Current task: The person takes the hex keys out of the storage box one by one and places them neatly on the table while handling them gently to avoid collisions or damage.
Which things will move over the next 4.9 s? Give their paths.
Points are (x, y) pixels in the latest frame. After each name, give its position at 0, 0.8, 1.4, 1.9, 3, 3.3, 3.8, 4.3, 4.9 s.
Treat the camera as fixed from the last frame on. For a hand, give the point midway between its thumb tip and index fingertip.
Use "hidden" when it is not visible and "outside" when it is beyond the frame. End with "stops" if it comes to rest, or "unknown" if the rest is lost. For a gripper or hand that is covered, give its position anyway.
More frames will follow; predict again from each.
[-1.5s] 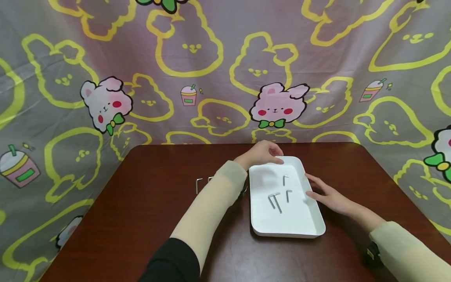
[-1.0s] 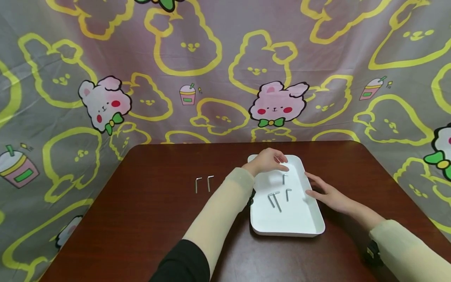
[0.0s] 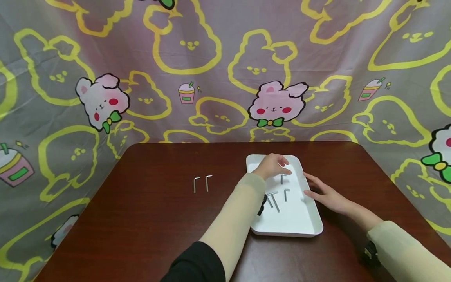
small silver hex key: (282, 179) (281, 178) (278, 182) (276, 183) (283, 185) (288, 182) (281, 173) (267, 169) (247, 168)
left hand: (290, 169) (286, 178) (284, 180) (283, 181) (288, 180) (293, 178) (287, 170) (273, 166) (253, 163)

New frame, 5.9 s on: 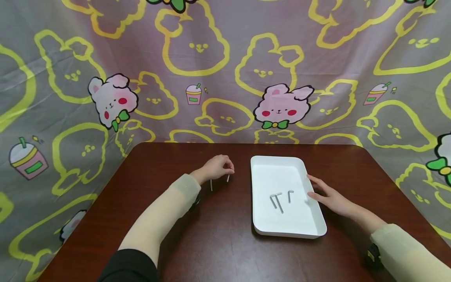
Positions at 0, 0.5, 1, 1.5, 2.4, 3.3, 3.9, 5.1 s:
left hand: (233, 173) (229, 177) (226, 177) (224, 178) (227, 175) (250, 173) (268, 183) (273, 196)

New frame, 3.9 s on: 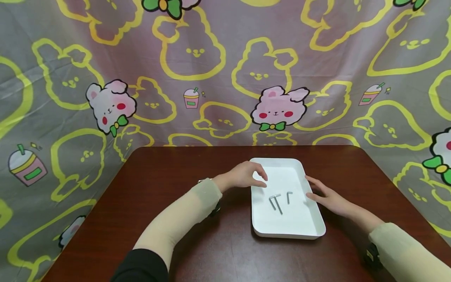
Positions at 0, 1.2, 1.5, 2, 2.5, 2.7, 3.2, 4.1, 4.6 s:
medium silver hex key: (272, 204) (272, 203) (271, 204) (267, 203) (267, 198) (267, 194) (265, 193) (260, 193) (249, 191)
left hand: (266, 184) (272, 198) (272, 198) (271, 198) (270, 193) (270, 190) (270, 189) (264, 189) (253, 185)

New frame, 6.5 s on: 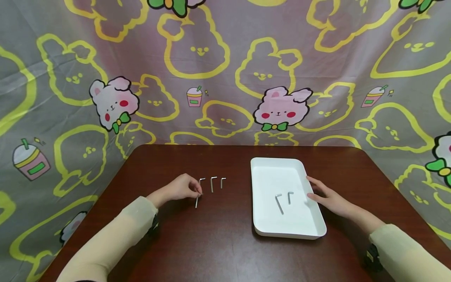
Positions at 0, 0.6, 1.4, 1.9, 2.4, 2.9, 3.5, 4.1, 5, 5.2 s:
left hand: (200, 196) (198, 199) (199, 200) (199, 200) (206, 192) (226, 186) (253, 184) (271, 182) (281, 192) (280, 195)

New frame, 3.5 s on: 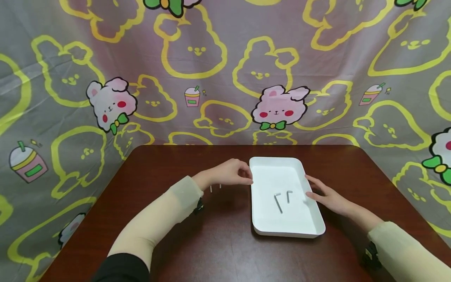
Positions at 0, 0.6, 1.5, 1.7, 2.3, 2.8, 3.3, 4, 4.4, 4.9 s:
long silver hex key: (278, 203) (278, 203) (278, 203) (278, 203) (277, 204) (269, 203) (269, 203) (270, 194) (266, 194) (257, 193)
left hand: (252, 183) (270, 180) (280, 191) (278, 194) (277, 196) (275, 197) (274, 194) (275, 185) (270, 185) (261, 184)

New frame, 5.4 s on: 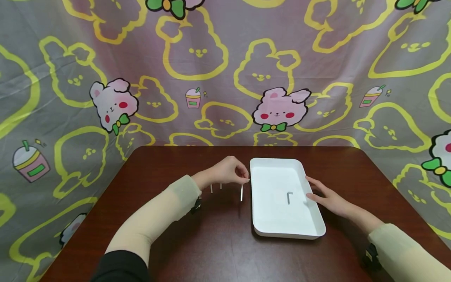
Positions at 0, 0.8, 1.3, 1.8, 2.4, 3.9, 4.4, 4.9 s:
long silver hex key: (242, 192) (221, 198) (209, 204) stops
left hand: (246, 182) (225, 188) (213, 194) (212, 197) (212, 198) (230, 183) (250, 178) (266, 175)

